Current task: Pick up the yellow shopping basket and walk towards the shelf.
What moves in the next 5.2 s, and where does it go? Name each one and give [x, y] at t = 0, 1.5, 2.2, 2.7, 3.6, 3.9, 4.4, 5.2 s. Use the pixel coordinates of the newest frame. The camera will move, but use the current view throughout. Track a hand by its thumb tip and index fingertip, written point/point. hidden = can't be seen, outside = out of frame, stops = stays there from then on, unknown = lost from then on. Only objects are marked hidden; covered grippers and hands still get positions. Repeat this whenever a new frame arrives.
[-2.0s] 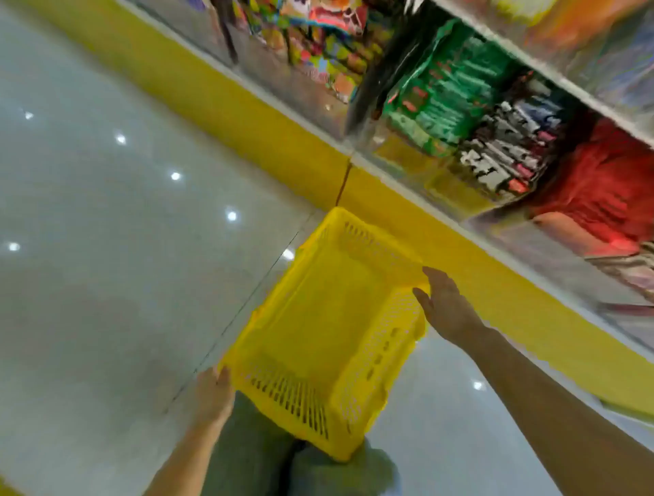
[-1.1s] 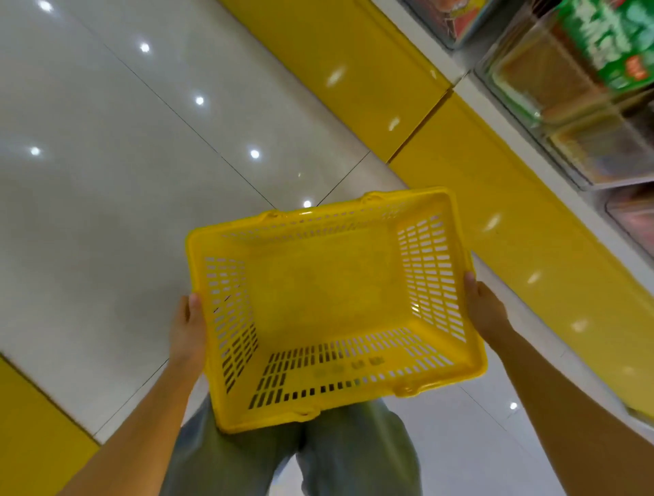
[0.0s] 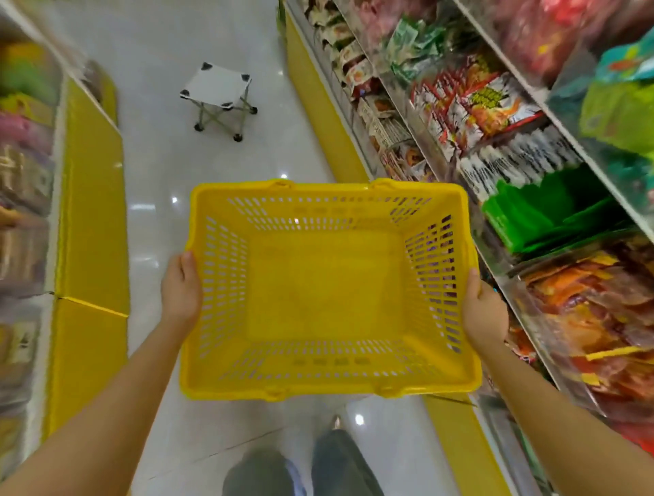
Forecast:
yellow shopping basket: [329, 289] [244, 90] [241, 62] [238, 49] [252, 45] [244, 31] [243, 43] [257, 97]
left hand: [184, 252]/[194, 264] outside outside outside outside outside outside [211, 16]/[212, 22]
right hand: [473, 268]/[461, 291] outside outside outside outside outside outside [279, 46]/[281, 57]

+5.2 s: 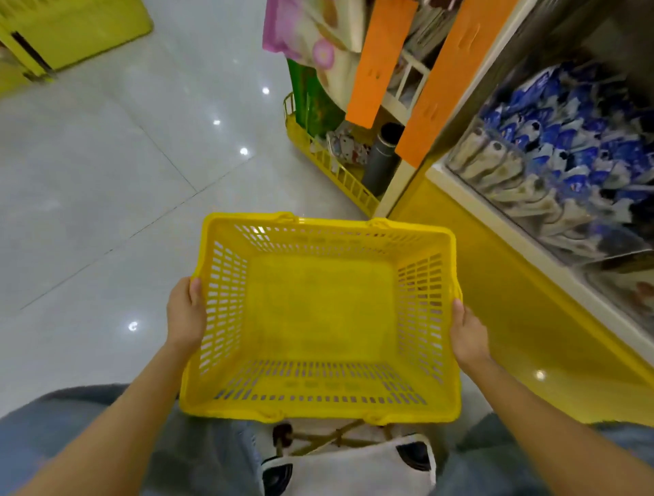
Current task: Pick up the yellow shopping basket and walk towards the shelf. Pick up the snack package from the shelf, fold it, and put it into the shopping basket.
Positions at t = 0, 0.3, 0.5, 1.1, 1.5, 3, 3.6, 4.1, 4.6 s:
yellow shopping basket: [324, 317] [337, 341] [338, 344] [347, 315] stops
blue and white cookie packet: hidden hidden hidden hidden hidden [522, 111] [484, 102] [423, 151] [416, 233]
left hand: [193, 280]/[203, 293] [217, 301]/[225, 310] [219, 303]/[224, 311] [271, 285]/[257, 268] [497, 173]/[504, 153] [530, 120]/[487, 92] [512, 101]/[491, 80] [448, 144]/[419, 143] [421, 222]/[417, 204]
right hand: [458, 302]/[453, 310] [461, 313]/[458, 320] [462, 320]/[461, 327] [474, 335]/[483, 310] [612, 210]/[609, 184] [569, 95]/[563, 98] [573, 55]/[569, 62] [509, 94]/[511, 81] [426, 221]/[431, 218]

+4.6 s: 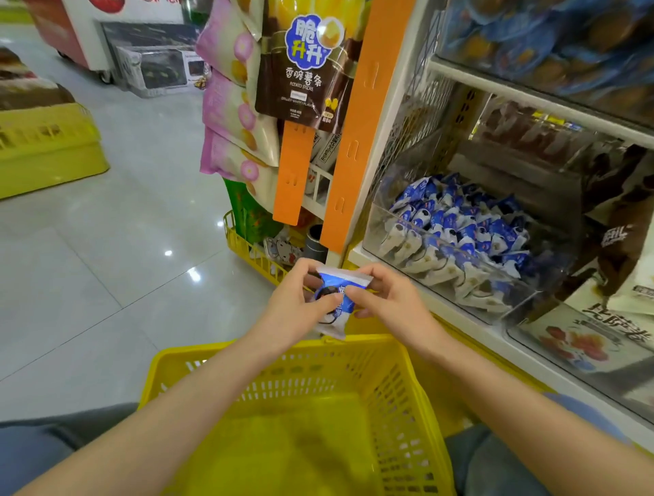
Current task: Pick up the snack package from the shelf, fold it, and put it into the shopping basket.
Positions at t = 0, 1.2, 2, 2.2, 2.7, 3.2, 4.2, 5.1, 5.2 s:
blue and white cookie packet: [337, 300] [322, 329] [314, 305] [302, 299] [322, 310] [321, 315] [309, 316] [322, 323] [327, 330]
left hand: [340, 288]/[334, 273] [312, 299]/[317, 310] [293, 288]/[321, 323] [298, 283]/[322, 295] [310, 305]/[314, 284] [324, 312]/[317, 298] [322, 310]/[315, 287] [318, 319]/[315, 320] [328, 324]/[326, 327]
right hand: [344, 287]/[346, 281] [322, 306]/[320, 288] [328, 300]/[329, 299] [314, 326]/[312, 322] [332, 293]/[327, 299] [333, 304]/[335, 297] [321, 312]/[318, 301] [329, 292]/[318, 303] [328, 292]/[308, 313]

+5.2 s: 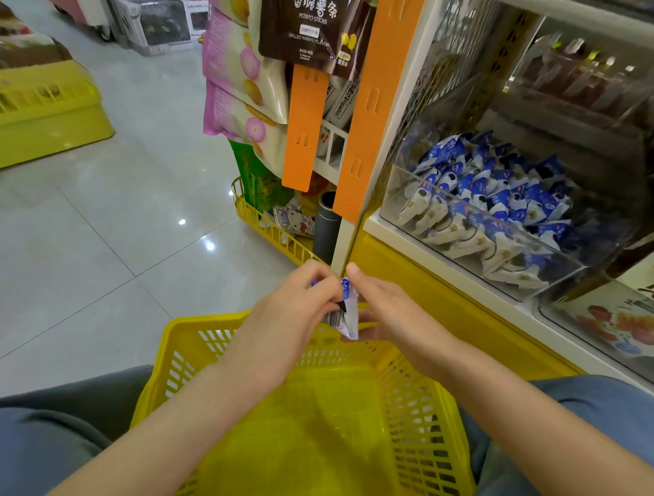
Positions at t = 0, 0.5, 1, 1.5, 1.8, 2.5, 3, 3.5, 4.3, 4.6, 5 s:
blue and white cookie packet: [340, 306] [329, 290] [333, 300] [331, 301] [332, 297] [331, 291] [351, 291] [354, 282] [347, 244] [339, 237] [333, 230]
blue and white cookie packet: hidden hidden hidden hidden hidden hidden hidden hidden [443, 147] [436, 154] [441, 164]
left hand: [343, 301]/[340, 303] [332, 283]/[312, 272] [336, 295]/[341, 269] [317, 282]/[323, 268] [307, 274]/[321, 270] [313, 281]/[328, 277] [348, 288]/[352, 290] [324, 266]/[333, 270] [350, 250]/[352, 236] [342, 237]/[344, 229] [334, 222]/[347, 227]
right hand: [342, 265]/[320, 287] [340, 295]/[330, 266] [341, 285]/[341, 285] [319, 304]/[330, 275] [324, 298]/[333, 268] [344, 272]/[335, 260] [368, 270]/[372, 275] [376, 276]/[373, 270] [456, 159]/[443, 154] [423, 165]/[447, 183] [457, 142]/[461, 140]

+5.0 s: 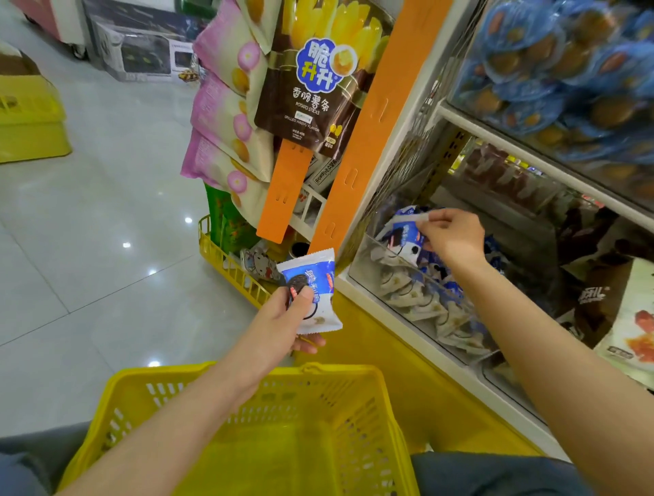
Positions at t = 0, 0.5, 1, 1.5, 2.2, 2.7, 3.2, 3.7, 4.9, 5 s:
yellow shopping basket: [250, 450] [250, 450] [250, 450] [250, 450] [250, 450] [250, 450] outside [238, 480] [262, 466] [262, 466]
blue and white cookie packet: [310, 292] [297, 296] [330, 333] [411, 236] [396, 229] [400, 226] stops
blue and white cookie packet: [405, 236] [346, 343] [330, 398] [324, 341] [328, 332] [305, 351] [239, 414] [233, 403] [317, 336] [319, 329]
left hand: [312, 286]/[322, 289] [293, 295]/[328, 300] [345, 358]/[349, 344] [333, 334]/[342, 336] [336, 321]/[332, 315] [300, 348]/[299, 332] [99, 436]/[88, 433] [125, 373]/[117, 371] [315, 348]/[309, 332] [306, 326]/[302, 315]
right hand: [418, 220]/[422, 218] [364, 314]/[367, 308] [331, 323]/[325, 324] [416, 228]/[426, 248] [374, 242]/[395, 253] [302, 336]/[305, 331] [241, 398]/[247, 389] [234, 387]/[236, 379] [343, 322]/[344, 323] [340, 328]/[342, 317]

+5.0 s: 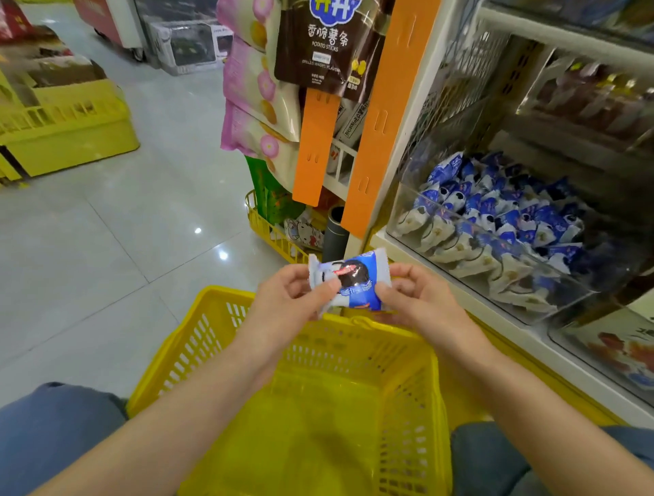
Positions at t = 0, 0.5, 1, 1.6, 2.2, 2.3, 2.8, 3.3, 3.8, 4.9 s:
blue and white cookie packet: [349, 282] [345, 312] [343, 331] [343, 286] [353, 293] [358, 294] [352, 304] [345, 315] [347, 307] [370, 294]
left hand: [334, 279]/[331, 269] [334, 276]/[340, 288] [348, 295]/[348, 303] [317, 265]/[344, 313] [336, 287]/[350, 277] [335, 290]/[335, 267] [351, 297]/[341, 285] [329, 292]/[334, 294] [326, 305]/[341, 281] [372, 304]/[377, 287]
right hand: [371, 280]/[374, 270] [348, 296]/[346, 282] [349, 297]/[347, 304] [362, 290]/[357, 285] [366, 285]/[358, 278] [362, 291]/[361, 285] [352, 297]/[354, 295] [341, 306]/[347, 305] [349, 290]/[354, 293] [401, 261]/[385, 272]

